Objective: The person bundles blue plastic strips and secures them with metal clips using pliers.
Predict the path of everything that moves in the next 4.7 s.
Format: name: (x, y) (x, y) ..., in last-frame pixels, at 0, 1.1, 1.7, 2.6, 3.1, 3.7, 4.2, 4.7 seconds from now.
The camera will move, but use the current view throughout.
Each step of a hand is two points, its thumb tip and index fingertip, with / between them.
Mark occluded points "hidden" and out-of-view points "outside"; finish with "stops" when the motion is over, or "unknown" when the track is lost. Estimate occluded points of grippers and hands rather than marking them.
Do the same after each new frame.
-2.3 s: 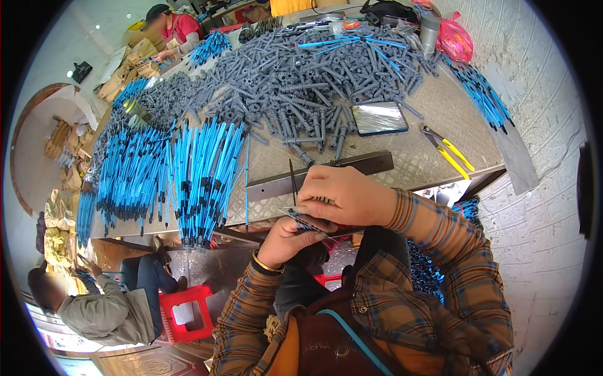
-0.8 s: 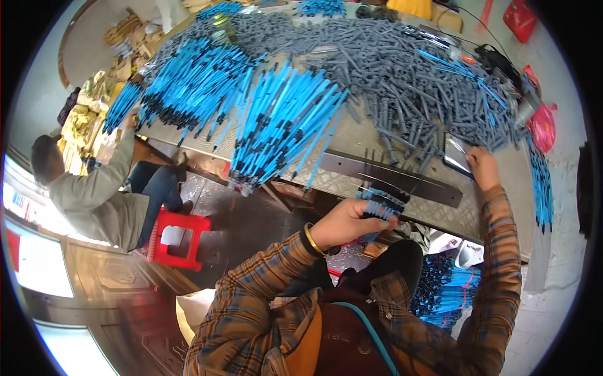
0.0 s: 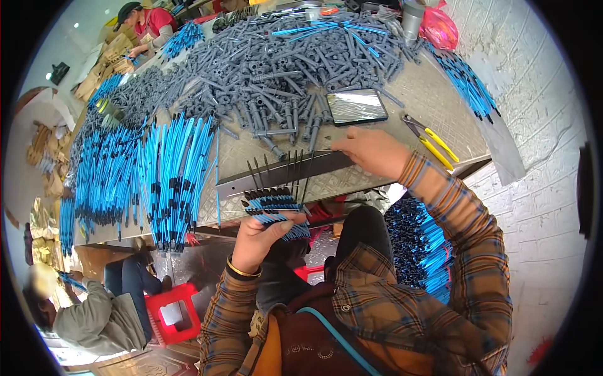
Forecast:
bundle of blue ribs with black tips: (276, 209) (278, 206) (277, 207) (275, 208) (268, 208) (263, 209) (268, 219) (276, 214)
left hand: (288, 226)/(296, 218) (291, 226)/(298, 216) (292, 226)/(298, 216) (289, 229)/(296, 219) (278, 228)/(286, 220) (265, 225)/(272, 217) (276, 232)/(284, 226) (284, 232)/(292, 226)
right hand: (351, 155)/(339, 147) (323, 153)/(313, 147) (324, 152)/(315, 147) (301, 155)/(292, 151) (282, 159)/(277, 155) (265, 167)/(255, 160) (267, 161)/(270, 159) (297, 179)/(283, 170)

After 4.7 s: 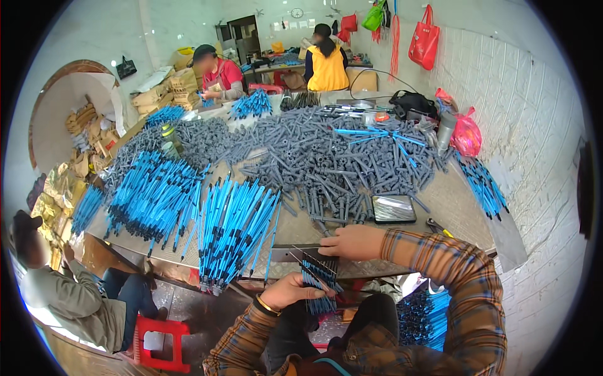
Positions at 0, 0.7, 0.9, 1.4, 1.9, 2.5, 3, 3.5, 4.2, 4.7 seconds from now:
bundle of blue ribs with black tips: (318, 280) (330, 348) (337, 346) (330, 327) (331, 311) (345, 313) (343, 312) (339, 314) (321, 313) (316, 314)
gray plastic tube runner: hidden hidden hidden hidden hidden hidden (316, 185) (310, 172) (294, 289) (290, 292)
left hand: (322, 296)/(328, 292) (316, 362)/(319, 356) (338, 352)/(342, 345) (338, 328)/(339, 323) (314, 310)/(310, 294) (303, 184)/(302, 183) (315, 192)/(315, 186) (316, 174)/(311, 167) (283, 281)/(289, 277) (291, 284)/(287, 282)
right hand: (338, 257)/(328, 249) (345, 337)/(333, 333) (349, 357)/(334, 352) (319, 342)/(320, 325) (322, 313)/(320, 313) (335, 317)/(331, 317) (335, 316)/(331, 316) (331, 319)/(328, 318) (312, 318)/(310, 317) (306, 321)/(306, 319)

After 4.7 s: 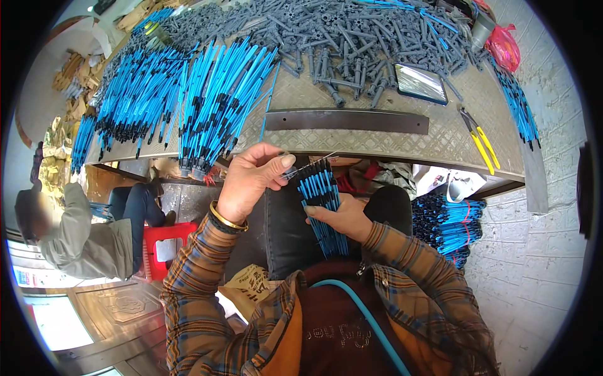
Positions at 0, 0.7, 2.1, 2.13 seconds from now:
left hand: (290, 159)/(285, 157) (293, 180)/(291, 157) (301, 183)/(303, 157) (301, 183)/(303, 157)

